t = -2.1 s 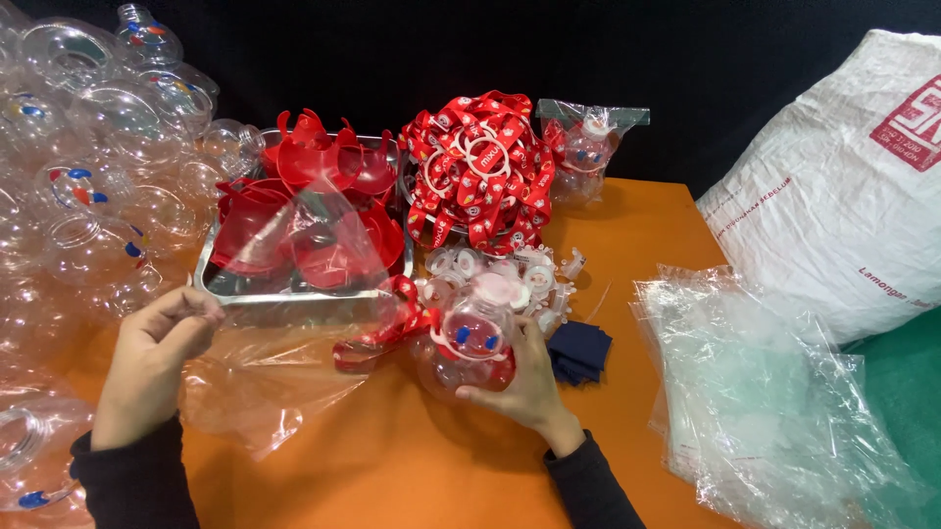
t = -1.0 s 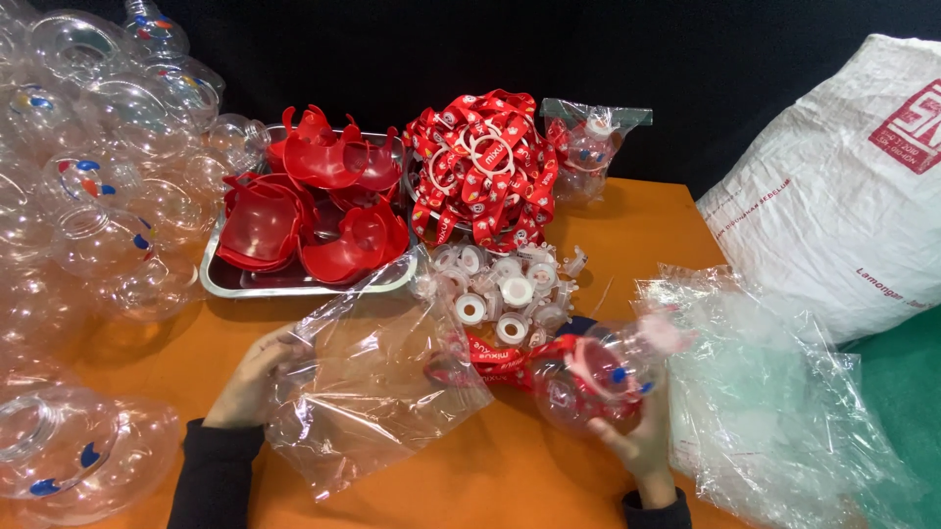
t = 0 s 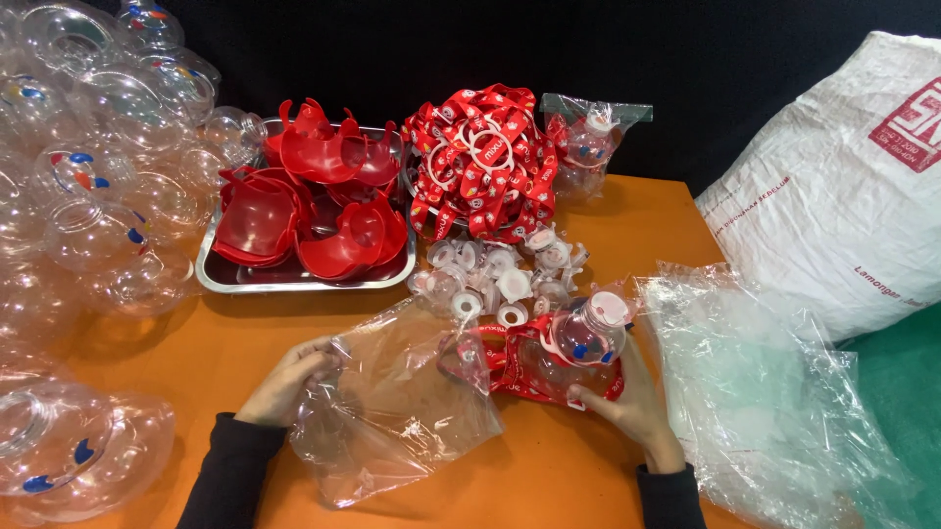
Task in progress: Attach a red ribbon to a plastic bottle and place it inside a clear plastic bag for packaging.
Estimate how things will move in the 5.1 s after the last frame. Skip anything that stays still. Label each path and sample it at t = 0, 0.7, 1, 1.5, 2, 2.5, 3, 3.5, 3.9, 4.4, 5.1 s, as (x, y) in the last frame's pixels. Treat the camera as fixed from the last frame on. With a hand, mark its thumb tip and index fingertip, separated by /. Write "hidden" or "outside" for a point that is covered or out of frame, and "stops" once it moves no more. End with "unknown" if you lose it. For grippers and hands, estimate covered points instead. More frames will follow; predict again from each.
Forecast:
clear plastic bag: (394, 400) (406, 405) (400, 395) (376, 393) (363, 400) (353, 399) (365, 402) (359, 398) (358, 400) (365, 402) (354, 394)
left hand: (338, 361)/(347, 362) (343, 369)/(345, 346) (345, 347)/(320, 325) (443, 421)/(425, 364) (430, 434)/(415, 383) (419, 428)/(403, 381) (413, 427)/(397, 380) (420, 429)/(395, 377) (421, 432)/(395, 380) (432, 438)/(413, 376) (421, 442)/(408, 392)
right hand: (567, 386)/(592, 327) (455, 398)/(480, 327) (479, 386)/(472, 380) (456, 405)/(490, 357) (429, 399)/(425, 368) (464, 397)/(461, 388) (516, 395)/(504, 387) (446, 433)/(441, 418) (465, 413)/(469, 398) (468, 391)/(469, 365) (477, 404)/(480, 384)

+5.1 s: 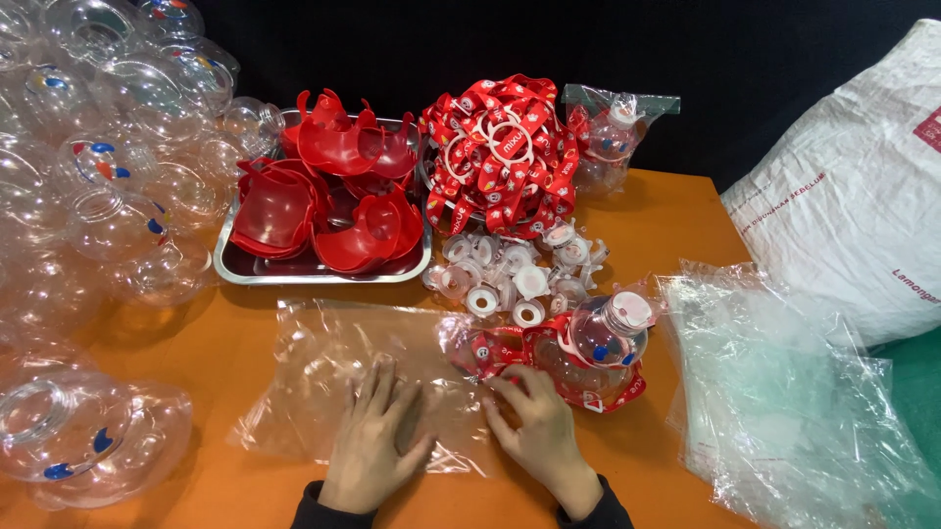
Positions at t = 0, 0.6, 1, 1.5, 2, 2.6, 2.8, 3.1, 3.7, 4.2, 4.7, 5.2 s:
clear snowman bottle with red ribbon: (594, 350) (594, 350) (609, 350) (560, 317) (532, 284) (601, 286) (597, 300) (537, 355) (534, 295) (604, 268) (516, 323) (491, 347)
clear plastic bag: (365, 388) (346, 378) stops
left hand: (431, 437)/(419, 386) (470, 436)/(464, 402) (546, 420)/(512, 312) (551, 401)/(503, 278) (521, 359)/(524, 340) (456, 324)/(459, 292) (513, 372)/(535, 338) (542, 377)/(545, 337) (509, 363)/(523, 350) (501, 331)/(506, 310) (508, 343)/(525, 330) (512, 355)/(530, 347)
right hand: (488, 400)/(491, 381) (601, 334)/(645, 253) (655, 318)/(688, 283) (654, 298)/(641, 297) (606, 321)/(586, 299) (664, 305)/(629, 290) (656, 317)/(613, 301) (636, 320)/(595, 304) (618, 322)/(600, 312) (669, 333)/(658, 311) (604, 339)/(574, 331) (579, 345)/(544, 337)

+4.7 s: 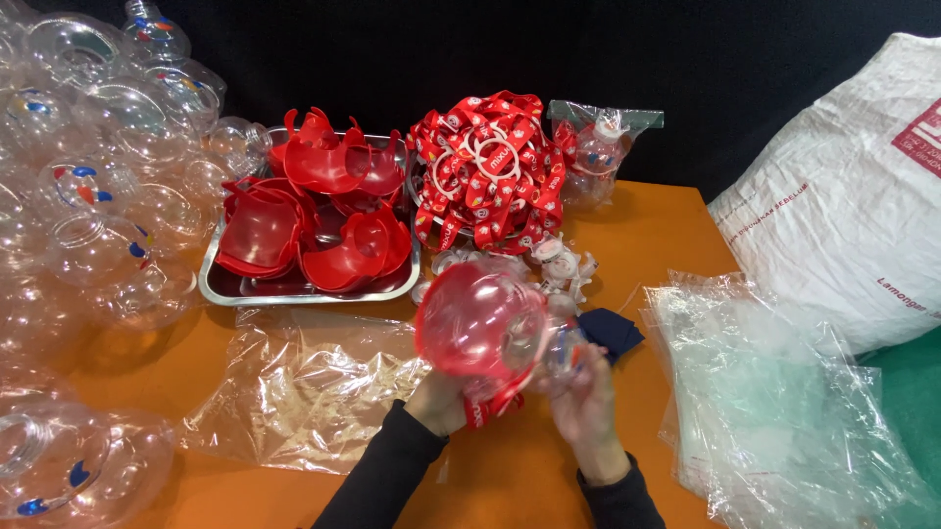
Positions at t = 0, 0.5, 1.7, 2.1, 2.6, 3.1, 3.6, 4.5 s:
clear snowman bottle with red ribbon: (503, 334) (478, 358) (534, 351) (500, 382) (492, 436) (504, 369) (494, 360) (503, 361)
left hand: (495, 354)/(512, 341) (499, 366)/(517, 357) (545, 410)/(527, 410) (535, 387)/(527, 391) (524, 365)/(527, 379) (510, 355)/(524, 357) (466, 363)/(483, 358) (490, 342)/(510, 321)
right hand: (589, 348)/(560, 341) (564, 355)/(531, 348) (611, 342)/(575, 327) (574, 344)/(549, 350) (550, 359)/(530, 376) (584, 343)/(554, 344) (579, 362)/(556, 367) (582, 357)/(563, 347)

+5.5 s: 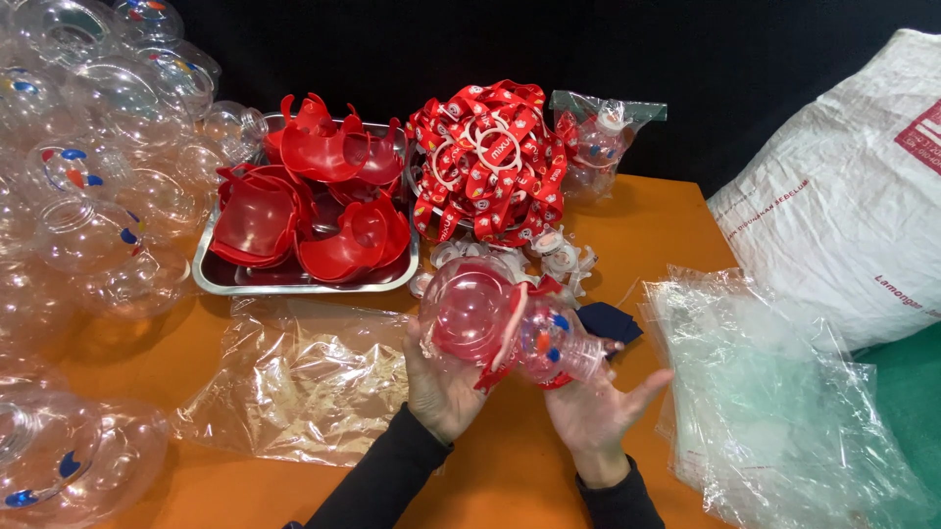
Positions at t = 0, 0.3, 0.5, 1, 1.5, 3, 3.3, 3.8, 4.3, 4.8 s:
clear snowman bottle with red ribbon: (503, 323) (520, 338) (532, 340) (543, 338) (531, 339) (489, 376) (497, 369) (497, 370) (502, 360) (497, 375)
clear plastic bag: (315, 382) (315, 382) (315, 382) (315, 382) (321, 384) (331, 389) (329, 375) (330, 368) (336, 374) (331, 384)
left hand: (414, 325)/(470, 290) (438, 340)/(486, 292) (455, 345)/(499, 301) (484, 351)/(487, 314) (423, 415)/(412, 391) (421, 426)/(406, 379) (406, 452)/(402, 379) (421, 429)/(417, 425) (433, 452)/(432, 433) (455, 448)/(443, 416)
right hand: (669, 372)/(559, 317) (588, 401)/(531, 338) (589, 379)/(542, 322) (617, 353)/(564, 304) (595, 349)/(571, 313) (543, 382)/(514, 348) (561, 368)/(523, 335) (559, 363)/(525, 336) (577, 353)/(525, 329) (575, 359)/(512, 338)

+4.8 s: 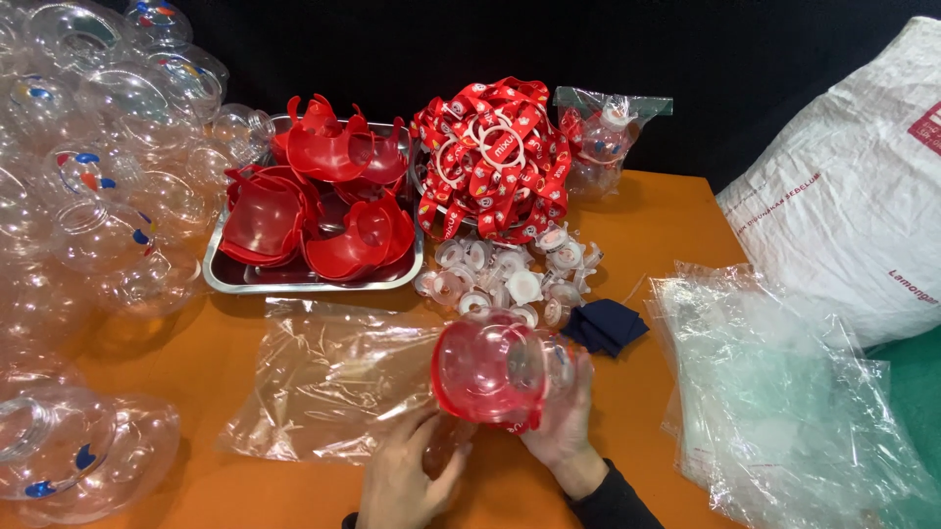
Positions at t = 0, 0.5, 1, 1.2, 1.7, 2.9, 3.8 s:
clear snowman bottle with red ribbon: (506, 373) (502, 391) (500, 391) (495, 391) (491, 396) (503, 419) (504, 425)
clear plastic bag: (341, 382) (343, 405) (330, 417) (327, 417) (332, 412) (357, 365) (378, 330)
left hand: (464, 446)/(452, 415) (429, 427)/(420, 414) (416, 405)/(419, 402) (415, 405)/(420, 390) (449, 419)/(446, 396) (477, 490)/(485, 361) (506, 394)/(516, 340)
right hand: (584, 357)/(521, 336) (568, 376)/(525, 348) (566, 393)/(531, 364) (552, 396)/(523, 360) (533, 413)/(515, 385) (533, 452)/(532, 379) (522, 478)/(531, 393)

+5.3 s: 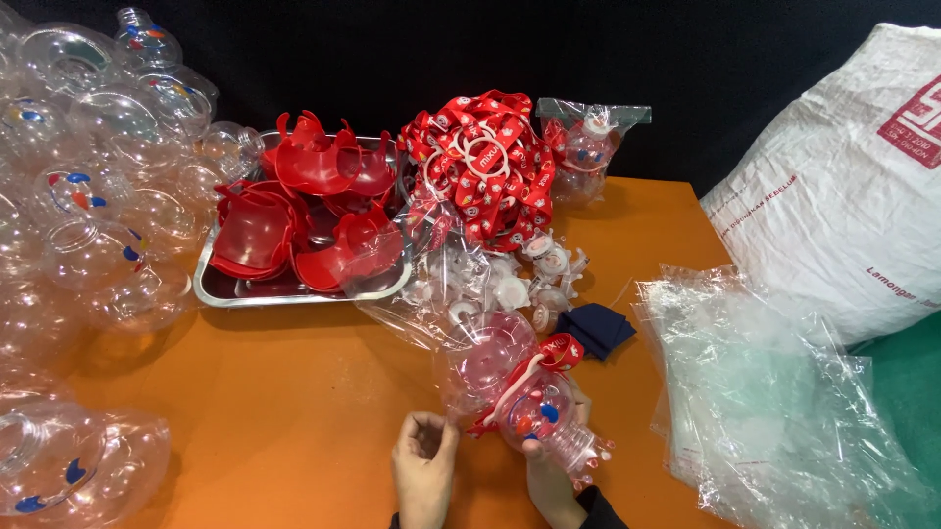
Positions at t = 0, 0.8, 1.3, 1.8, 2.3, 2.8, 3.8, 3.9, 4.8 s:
clear snowman bottle with red ribbon: (516, 389) (503, 383) (504, 384) (510, 383) (501, 384) (497, 389) (499, 388) (496, 386) (469, 382)
clear plastic bag: (434, 294) (410, 292) (419, 300) (426, 301) (420, 297) (406, 306) stops
left hand: (452, 421)/(446, 429) (456, 416)/(450, 419) (457, 424)/(458, 429) (449, 435)/(434, 412) (462, 430)/(438, 417) (459, 456)/(434, 413) (468, 418)/(459, 397) (472, 417)/(468, 401) (436, 406)/(434, 397)
right hand: (525, 447)/(552, 402) (549, 425)/(536, 386) (562, 394)/(538, 365) (563, 395)/(549, 367) (550, 410)/(530, 374) (520, 432)/(533, 398) (505, 436)/(536, 396) (504, 437)/(536, 397) (467, 431)/(516, 371)

